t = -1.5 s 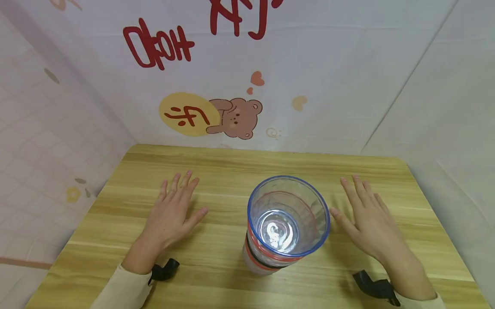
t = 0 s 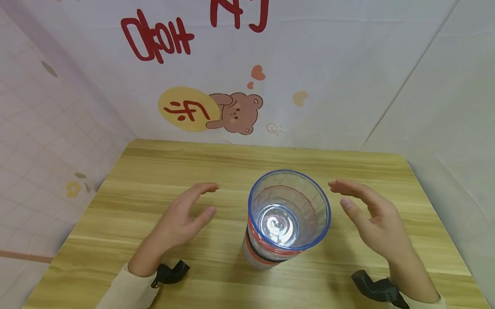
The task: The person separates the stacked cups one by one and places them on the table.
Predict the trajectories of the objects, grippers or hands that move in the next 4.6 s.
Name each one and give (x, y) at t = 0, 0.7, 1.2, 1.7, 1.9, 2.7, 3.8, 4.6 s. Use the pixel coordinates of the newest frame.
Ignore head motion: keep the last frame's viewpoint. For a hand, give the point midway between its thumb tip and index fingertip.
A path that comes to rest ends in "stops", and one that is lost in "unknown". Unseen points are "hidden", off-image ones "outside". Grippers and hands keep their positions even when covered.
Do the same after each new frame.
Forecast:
blue translucent cup: (288, 212) (288, 212) (288, 212) (288, 212) (288, 212) (288, 210) (286, 205) (294, 197)
left hand: (216, 198) (229, 205) (238, 207) (247, 213) (252, 216) (271, 222) (279, 214) (278, 217)
right hand: (343, 193) (335, 189) (327, 190) (325, 195) (323, 198) (307, 204) (292, 204) (299, 198)

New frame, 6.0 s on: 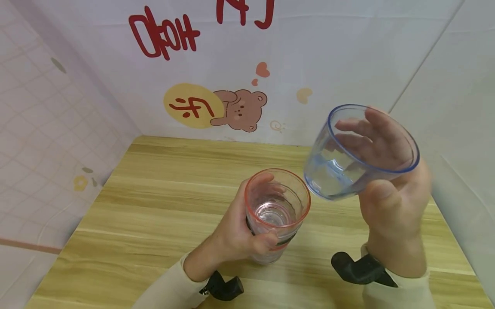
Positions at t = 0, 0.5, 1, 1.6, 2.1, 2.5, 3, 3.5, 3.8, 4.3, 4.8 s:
blue translucent cup: (359, 152) (355, 151) (355, 154) (355, 156) (353, 158) (354, 159) (354, 161) (354, 162) (355, 163) (357, 166) (356, 167)
right hand: (372, 149) (365, 142) (362, 146) (364, 150) (360, 153) (360, 154) (359, 157) (359, 158) (361, 158) stops

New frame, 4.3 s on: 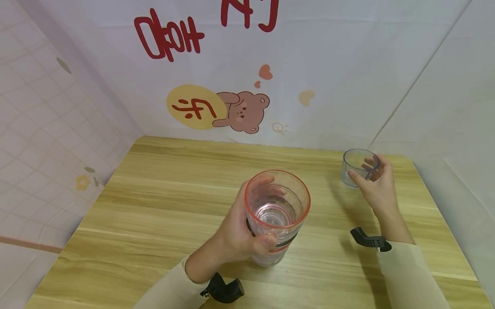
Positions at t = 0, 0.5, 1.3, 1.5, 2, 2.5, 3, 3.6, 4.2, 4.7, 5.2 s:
right hand: (366, 162) (365, 163) (366, 166) (369, 166) (376, 164) (381, 160) (376, 158) (368, 158) (361, 159) (357, 161) (350, 161)

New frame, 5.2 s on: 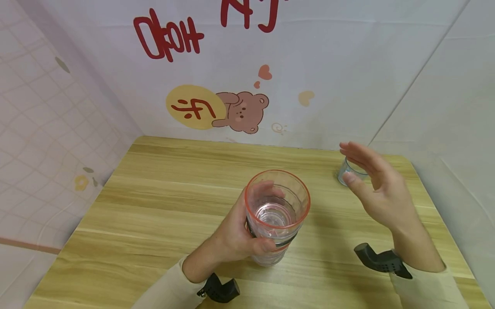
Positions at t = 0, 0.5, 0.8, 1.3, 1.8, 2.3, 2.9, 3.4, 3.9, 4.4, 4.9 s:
right hand: (349, 161) (341, 160) (334, 162) (325, 163) (314, 168) (304, 178) (290, 191) (284, 196) (279, 195) stops

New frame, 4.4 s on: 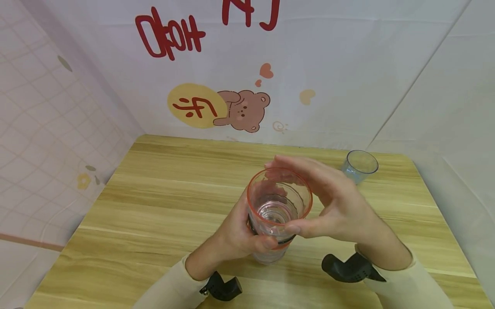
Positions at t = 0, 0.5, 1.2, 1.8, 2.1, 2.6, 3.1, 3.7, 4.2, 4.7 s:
pink translucent cup: (279, 203) (279, 203) (279, 202) (301, 180) (307, 171) (326, 159) (336, 156) stops
right hand: (280, 193) (280, 193) (281, 190) (309, 174) (317, 164) (337, 144) (343, 140) (346, 138) (344, 139) (341, 139)

